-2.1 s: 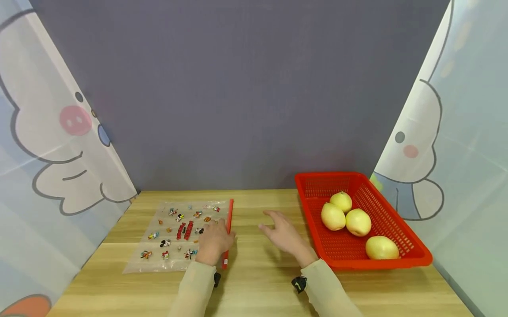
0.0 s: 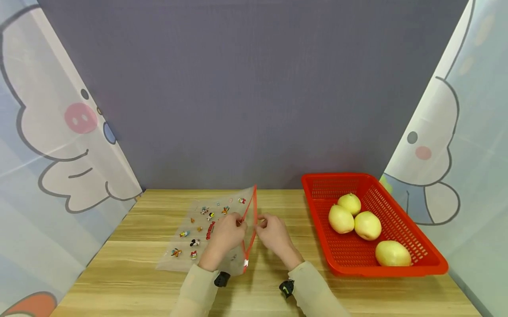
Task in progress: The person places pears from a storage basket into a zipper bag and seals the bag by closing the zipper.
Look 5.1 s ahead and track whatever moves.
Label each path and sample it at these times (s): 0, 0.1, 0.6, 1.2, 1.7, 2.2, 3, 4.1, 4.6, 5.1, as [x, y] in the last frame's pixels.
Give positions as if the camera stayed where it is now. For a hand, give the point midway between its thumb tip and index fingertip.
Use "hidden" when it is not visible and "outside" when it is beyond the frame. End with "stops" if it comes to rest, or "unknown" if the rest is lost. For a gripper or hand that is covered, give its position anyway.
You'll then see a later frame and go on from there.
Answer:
clear cartoon zipper bag with red zip: [209, 232] [210, 232] [212, 234] [219, 231] [225, 230] [229, 228] [230, 229] [228, 239] stops
left hand: [243, 228] [244, 227] [247, 225] [233, 210] [220, 208] [212, 209] [215, 209] [219, 210] stops
right hand: [254, 227] [255, 226] [256, 226] [258, 225] [264, 221] [267, 219] [266, 218] [270, 225] [282, 239] [299, 227]

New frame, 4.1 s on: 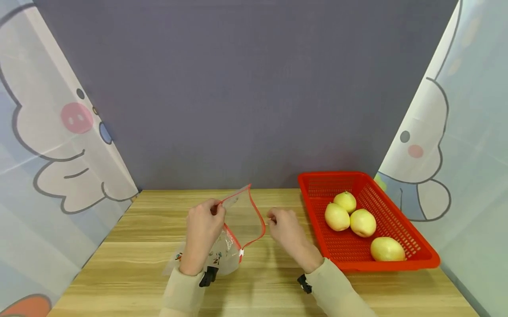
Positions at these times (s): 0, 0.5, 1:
right hand: [268, 223] [280, 237] [297, 224]

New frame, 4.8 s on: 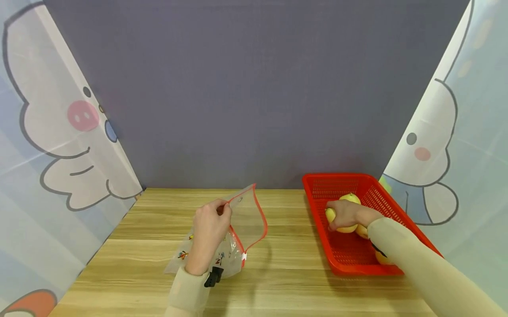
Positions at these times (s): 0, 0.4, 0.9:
yellow pear: [341, 219] [340, 214] [338, 205]
right hand: [331, 223] [329, 217] [327, 208]

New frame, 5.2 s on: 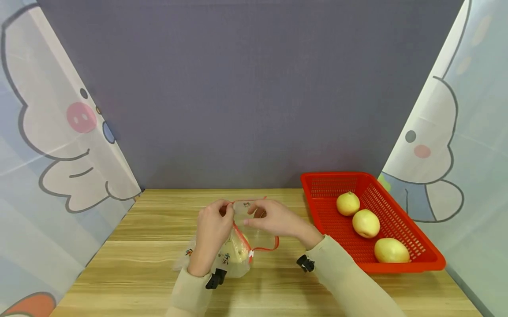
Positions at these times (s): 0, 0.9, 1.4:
right hand: [243, 223] [262, 225] [281, 215]

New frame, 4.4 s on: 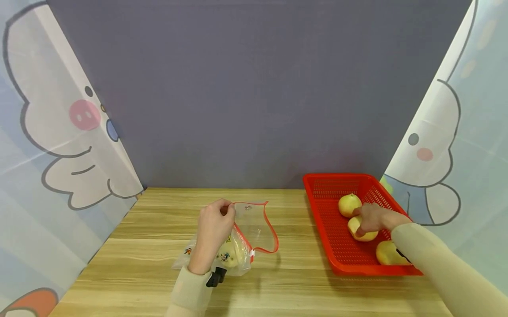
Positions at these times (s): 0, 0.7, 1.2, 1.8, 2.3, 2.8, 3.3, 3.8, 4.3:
yellow pear: [363, 228] [362, 231] [360, 228] [355, 221] [351, 213] [344, 207] [340, 203] [336, 199] [329, 197]
right hand: [359, 229] [350, 234] [350, 230] [345, 224] [342, 215] [339, 208] [333, 205] [328, 201] [322, 201]

